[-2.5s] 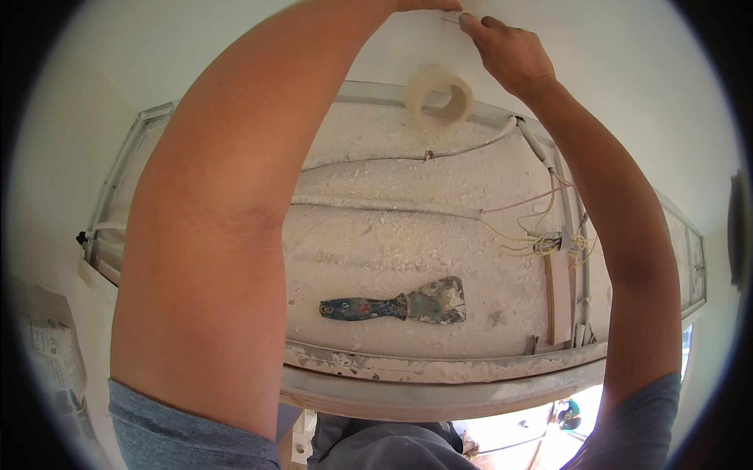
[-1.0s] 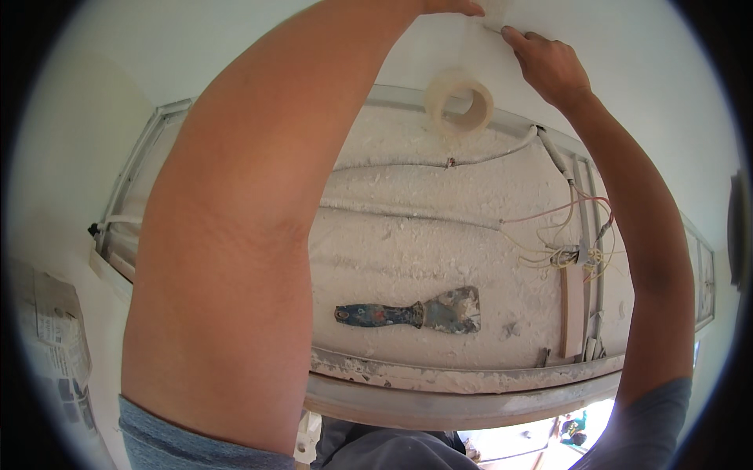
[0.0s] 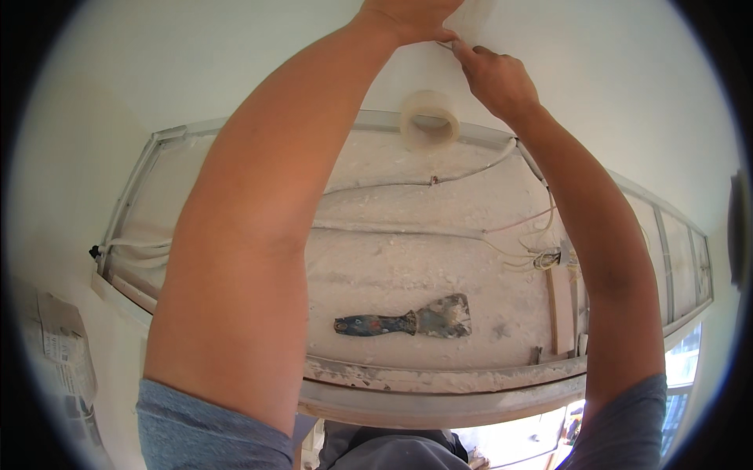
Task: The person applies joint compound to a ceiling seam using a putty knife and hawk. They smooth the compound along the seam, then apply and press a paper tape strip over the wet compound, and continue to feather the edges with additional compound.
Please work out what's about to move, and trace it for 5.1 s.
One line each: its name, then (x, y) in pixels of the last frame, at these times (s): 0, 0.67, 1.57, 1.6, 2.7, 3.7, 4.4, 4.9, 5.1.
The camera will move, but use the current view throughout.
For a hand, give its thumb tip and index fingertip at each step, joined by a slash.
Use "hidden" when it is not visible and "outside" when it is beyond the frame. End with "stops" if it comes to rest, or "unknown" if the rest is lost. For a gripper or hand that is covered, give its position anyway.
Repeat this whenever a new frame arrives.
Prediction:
mottled gray metal scraper with cream grip: hidden hidden hidden hidden hidden (237, 403) (237, 403) (252, 385) (249, 388)
small thin cutter blade: (446, 45) (457, 51) (565, 330) (561, 332) (455, 302) (445, 323) stops
left hand: (460, 35)/outside (460, 35)/outside (453, 35)/outside (454, 34)/outside (203, 397)/(206, 386) (160, 420)/(172, 430) (178, 397)/(162, 397) (205, 413)/(182, 398) (198, 415)/(180, 404)
right hand: (475, 66)/(457, 46) (488, 69)/(471, 54) (568, 349)/(571, 351) (563, 352)/(567, 353) (467, 333)/(468, 319) (297, 437)/(298, 434) (264, 394)/(270, 357) (277, 385)/(280, 357) (274, 378)/(275, 350)

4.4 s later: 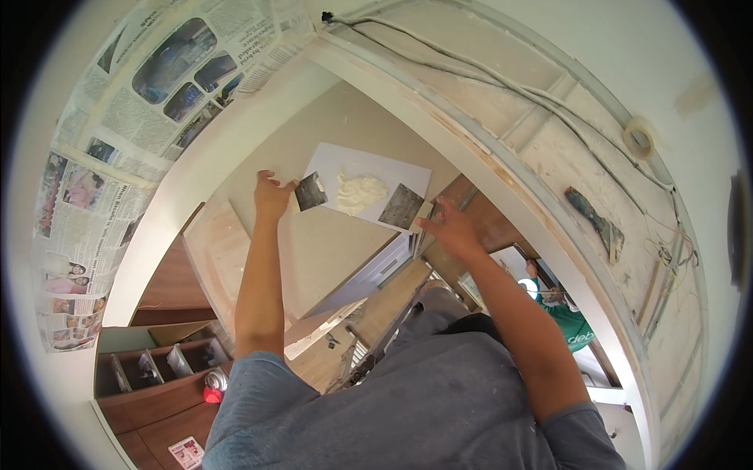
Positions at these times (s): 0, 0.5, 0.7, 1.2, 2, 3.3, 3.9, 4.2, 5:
dark metal scraper with cream grip: (309, 193) (309, 192) (303, 196) (316, 170) (370, 199) (607, 124) (521, 110) (519, 109) (527, 109)
mottled gray metal scraper with cream grip: (405, 208) (414, 208) (427, 202) (384, 192) (468, 167) (703, 248) (704, 117) hidden hidden
left hand: (297, 181)/(272, 174) (304, 215)/(288, 190) (297, 212)/(283, 193) (305, 174)/(313, 169) (351, 197)/(359, 189) (591, 124)/(586, 116) (486, 115)/(485, 103) (484, 119)/(479, 105) (483, 120)/(480, 108)
right hand: (418, 222)/(439, 199) (419, 227)/(431, 209) (439, 215)/(443, 197) (405, 204)/(385, 200) (479, 188)/(502, 138) (686, 268)/(682, 228) (687, 96)/(689, 112) (694, 74)/(698, 90) (682, 53)/(692, 76)

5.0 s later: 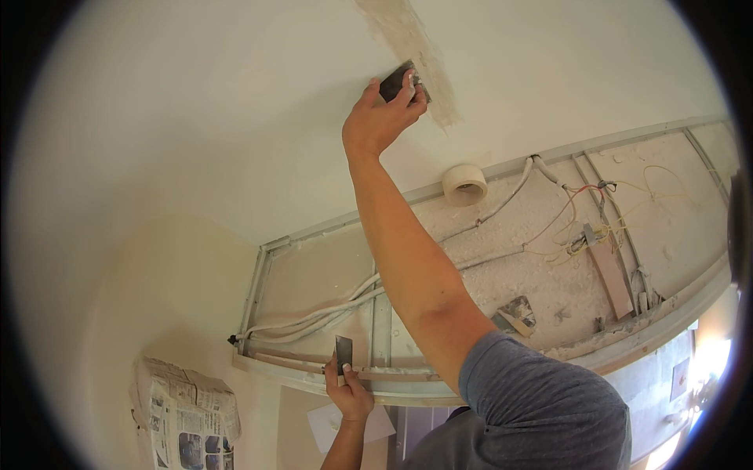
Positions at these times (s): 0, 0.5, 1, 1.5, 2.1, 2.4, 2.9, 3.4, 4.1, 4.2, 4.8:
dark metal scraper with cream grip: (344, 355) (346, 354) (348, 358) (348, 355) (443, 335) (444, 353) (391, 341) (349, 344) (348, 347) (342, 348) (384, 341)
mottled gray metal scraper with cream grip: (400, 82) (390, 121) (447, 69) (476, 59) (476, 353) (549, 275) (481, 291) (408, 45) (324, 112) (358, 128) (467, 291)
left hand: (345, 364)/(341, 351) (347, 364)/(342, 351) (350, 372)/(342, 353) (348, 369)/(340, 349) (412, 347)/(423, 321) (428, 369)/(438, 332) (383, 366)/(393, 338) (353, 364)/(348, 340) (350, 362)/(345, 341) (345, 355)/(336, 337) (362, 353)/(358, 310)
right hand: (377, 84)/(411, 76) (381, 136)/(396, 105) (480, 84)/(446, 80) (503, 79)/(471, 68) (519, 398)/(482, 341) (567, 286)/(544, 256) (510, 299)/(485, 267) (399, 80)/(420, 46) (338, 133)/(344, 101) (365, 151)/(367, 122) (487, 289)/(455, 268)

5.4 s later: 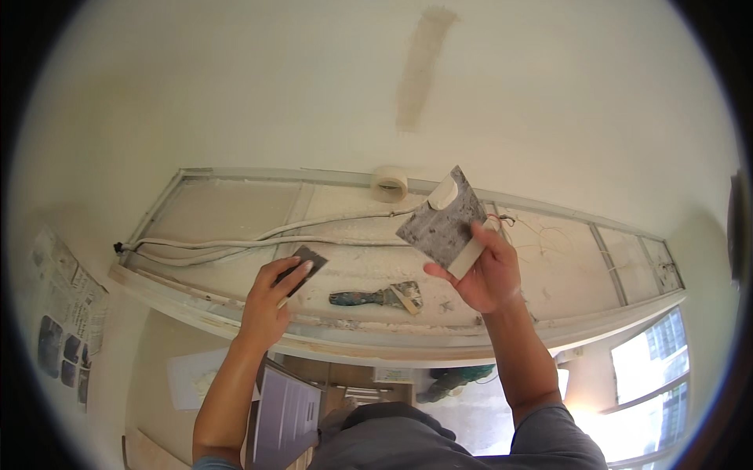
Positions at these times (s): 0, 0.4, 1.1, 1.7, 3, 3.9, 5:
dark metal scraper with cream grip: (302, 269) (291, 294) (287, 300) (291, 299) (297, 297) (356, 283) (250, 278)
mottled gray metal scraper with cream grip: (447, 223) (475, 103) (463, 60) (470, 33) (454, 72) (416, 241) (432, 86)
left hand: (283, 294)/(310, 261) (284, 320)/(288, 285) (291, 329)/(285, 296) (296, 330)/(289, 298) (301, 334)/(294, 293) (333, 278)/(347, 260) (243, 300)/(249, 270)
right hand: (486, 222)/(445, 208) (475, 121)/(469, 92) (474, 78)/(450, 65) (483, 49)/(457, 40) (464, 90)/(440, 77) (435, 271)/(407, 253) (412, 102)/(436, 92)

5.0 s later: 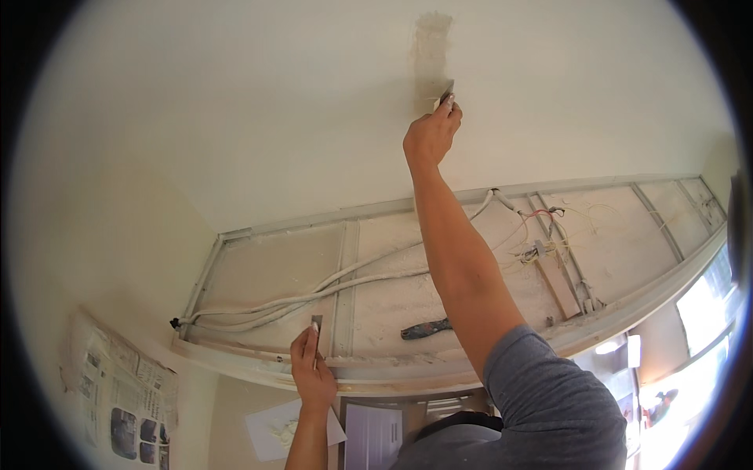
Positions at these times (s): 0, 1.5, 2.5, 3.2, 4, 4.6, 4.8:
dark metal scraper with cream grip: (316, 333) (298, 340) (256, 445) (266, 445) (271, 453) (281, 446) (315, 451)
mottled gray metal scraper with cream grip: (446, 94) (437, 115) (419, 420) (310, 443) (286, 425) (335, 400) (352, 431)
left hand: (314, 354)/(314, 326) (306, 346)/(298, 328) (276, 448)/(267, 433) (255, 450)/(258, 445) (261, 459)/(264, 453) (277, 458)/(264, 436) (315, 449)/(302, 444)
right hand: (432, 117)/(452, 99) (437, 125)/(437, 111) (444, 418)/(411, 394) (317, 454)/(304, 446) (293, 432)/(283, 419) (348, 403)/(324, 387) (370, 414)/(351, 412)

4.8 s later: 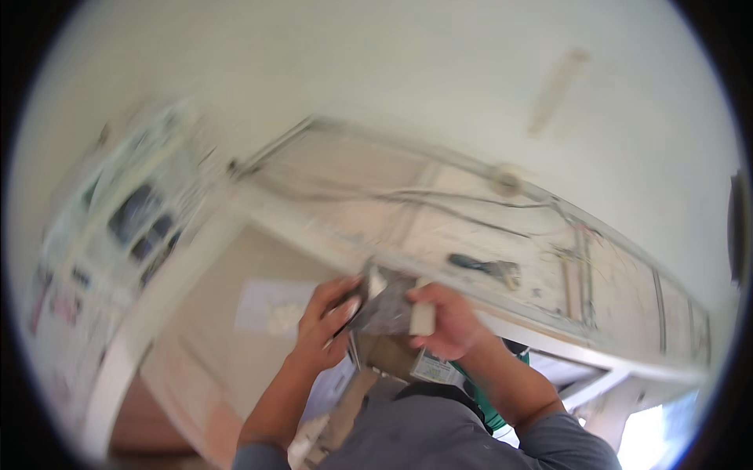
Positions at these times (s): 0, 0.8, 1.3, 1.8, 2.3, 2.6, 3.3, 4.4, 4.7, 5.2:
dark metal scraper with cream grip: (351, 305) (344, 212) (348, 213) (344, 212) (343, 213) (343, 213) (439, 185) (364, 216) (359, 214) (359, 219)
mottled gray metal scraper with cream grip: (392, 303) (577, 78) (574, 47) (573, 77) (552, 46) (571, 59) (558, 150) (559, 149) (563, 103) (567, 70)
left hand: (344, 308)/(352, 285) (346, 222)/(348, 202) (346, 223)/(349, 205) (343, 224)/(348, 205) (342, 225)/(347, 205) (341, 224)/(347, 204) (421, 176)/(425, 171) (358, 226)/(376, 204) (352, 223)/(366, 202) (350, 231)/(364, 209)
right hand: (422, 288)/(399, 285) (561, 75)/(581, 79) (551, 37)/(573, 54) (552, 69)/(574, 76) (538, 46)/(549, 48) (558, 45)/(559, 49) (559, 161)/(560, 140) (587, 161)/(567, 135) (547, 102)/(571, 97) (544, 72)/(561, 60)

